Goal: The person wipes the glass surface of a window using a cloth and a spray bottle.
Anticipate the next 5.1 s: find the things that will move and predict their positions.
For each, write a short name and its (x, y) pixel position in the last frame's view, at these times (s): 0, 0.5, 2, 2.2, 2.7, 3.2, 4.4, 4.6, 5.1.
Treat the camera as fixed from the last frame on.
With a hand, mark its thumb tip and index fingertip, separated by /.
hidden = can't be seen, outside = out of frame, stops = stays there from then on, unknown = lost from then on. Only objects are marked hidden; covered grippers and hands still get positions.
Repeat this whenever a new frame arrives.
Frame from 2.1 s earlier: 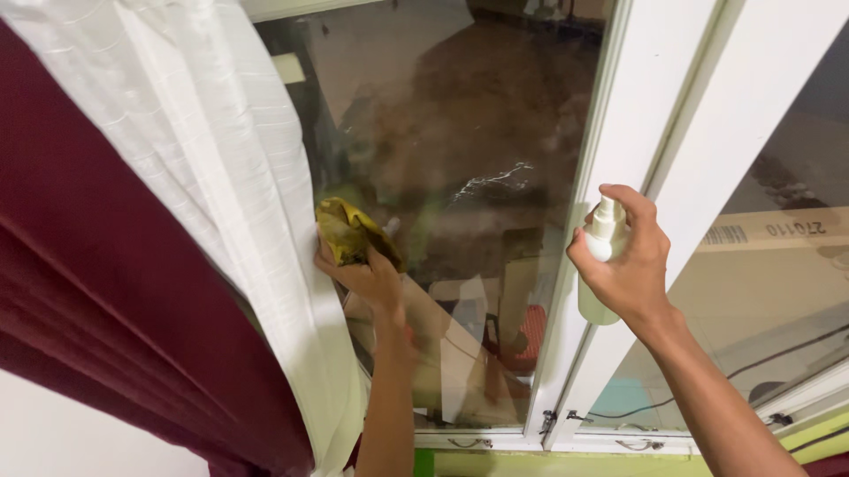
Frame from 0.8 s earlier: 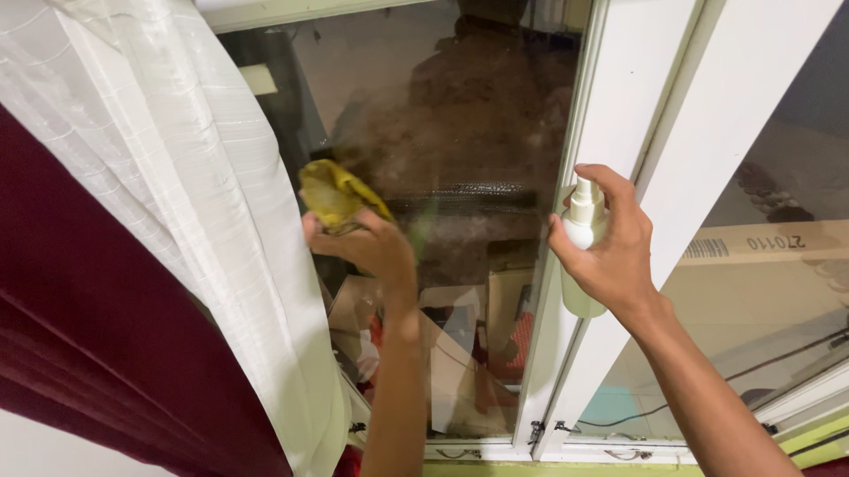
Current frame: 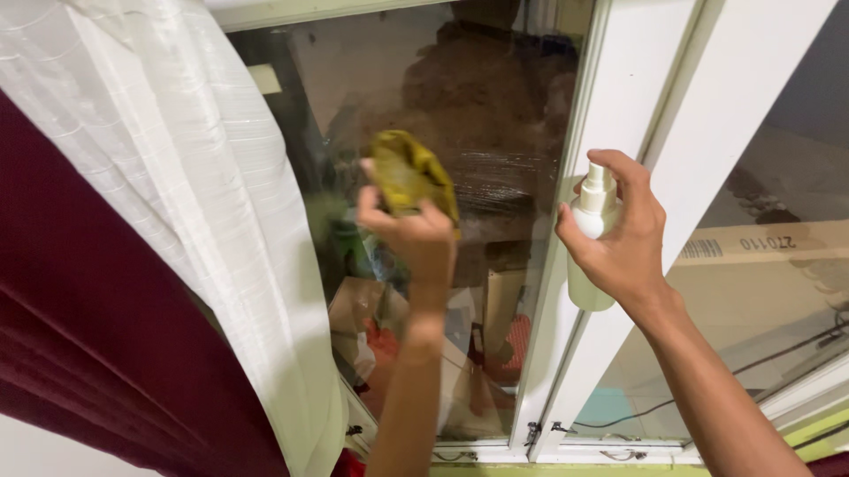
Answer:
yellow cleaning cloth: (413, 176) (330, 136) (401, 182) (324, 183) (473, 168) (404, 204) (522, 163) (522, 230) (471, 271)
white spray bottle: (592, 238) (603, 224) (623, 227) (617, 229) (620, 234) (637, 230) (664, 248) (654, 258) (566, 327)
left hand: (416, 197)/(374, 173) (343, 154)/(306, 139) (396, 193)/(366, 170) (335, 201)/(294, 197) (474, 190)/(438, 176) (424, 219)/(388, 212) (485, 194)/(530, 135) (488, 242)/(524, 207) (473, 290)/(455, 265)
right hand: (562, 207)/(596, 156) (573, 190)/(608, 136) (593, 194)/(630, 142) (585, 198)/(618, 147) (593, 201)/(628, 150) (611, 195)/(652, 143) (634, 214)/(675, 167) (626, 226)/(666, 179) (581, 291)/(570, 274)

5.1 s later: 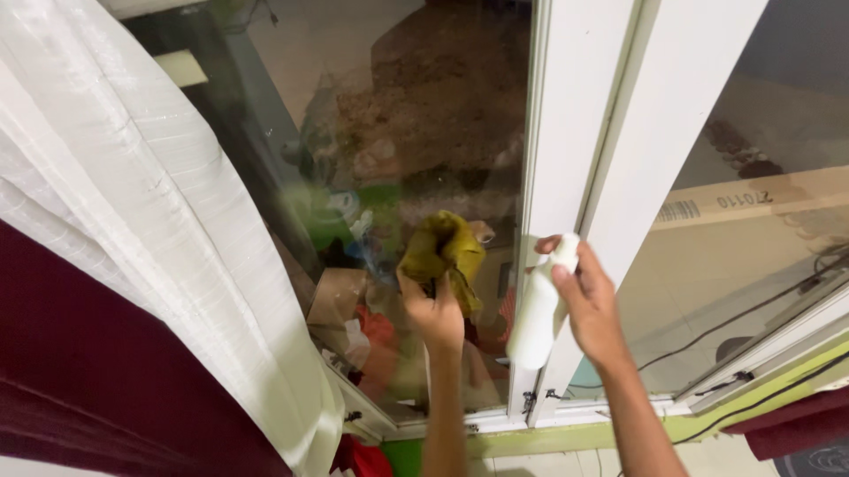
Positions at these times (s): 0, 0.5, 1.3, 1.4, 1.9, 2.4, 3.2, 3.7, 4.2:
yellow cleaning cloth: (443, 254) (498, 287) (520, 284) (512, 286) (520, 217) (463, 274) (446, 272) (470, 232) (435, 269)
white spray bottle: (541, 305) (516, 363) (426, 305) (399, 284) (383, 324) (388, 324) (393, 332) (404, 331) (390, 344)
left hand: (447, 274)/(426, 249) (484, 299)/(479, 287) (459, 322)/(429, 298) (434, 297)/(401, 280) (418, 321)/(364, 310) (411, 326)/(368, 315) (417, 334)/(385, 324) (426, 332)/(395, 321) (413, 343)/(380, 333)
right hand: (554, 267)/(543, 249) (514, 322)/(498, 313) (523, 298)/(565, 262) (515, 300)/(573, 261) (506, 239)/(514, 214) (466, 300)/(431, 282) (441, 292)/(409, 276) (467, 261)/(440, 237) (430, 289)/(392, 270)

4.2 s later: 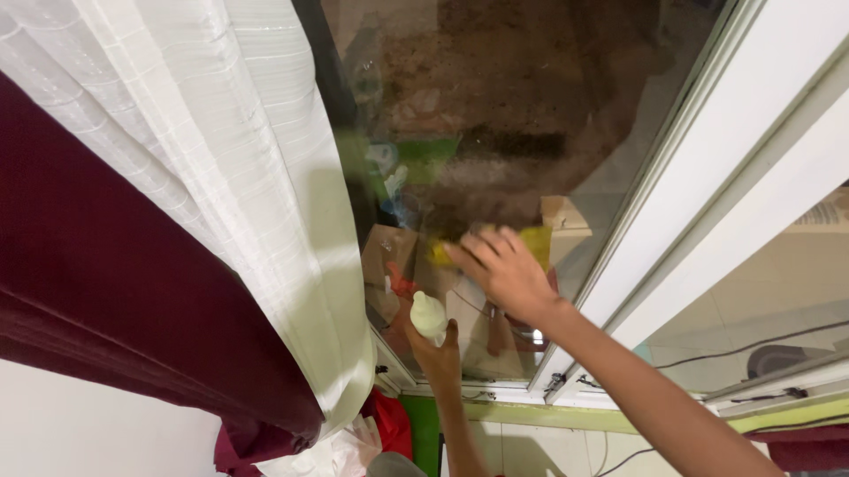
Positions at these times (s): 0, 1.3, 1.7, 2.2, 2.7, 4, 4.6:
yellow cleaning cloth: (497, 248) (447, 271) (546, 244) (475, 224) (483, 214) (532, 173) (528, 266)
white spray bottle: (428, 317) (406, 325) (427, 311) (405, 315) (422, 299) (434, 293) (460, 304)
left hand: (454, 320)/(419, 303) (429, 324)/(403, 311) (453, 315)/(414, 297) (430, 316)/(396, 301) (449, 303)/(416, 288) (454, 299)/(418, 285) (485, 311)/(455, 294)
right hand: (486, 268)/(451, 242) (450, 294)/(451, 269) (531, 252)/(565, 238) (464, 244)/(482, 219) (482, 236)/(495, 203) (531, 210)/(550, 164) (549, 302)/(534, 259)

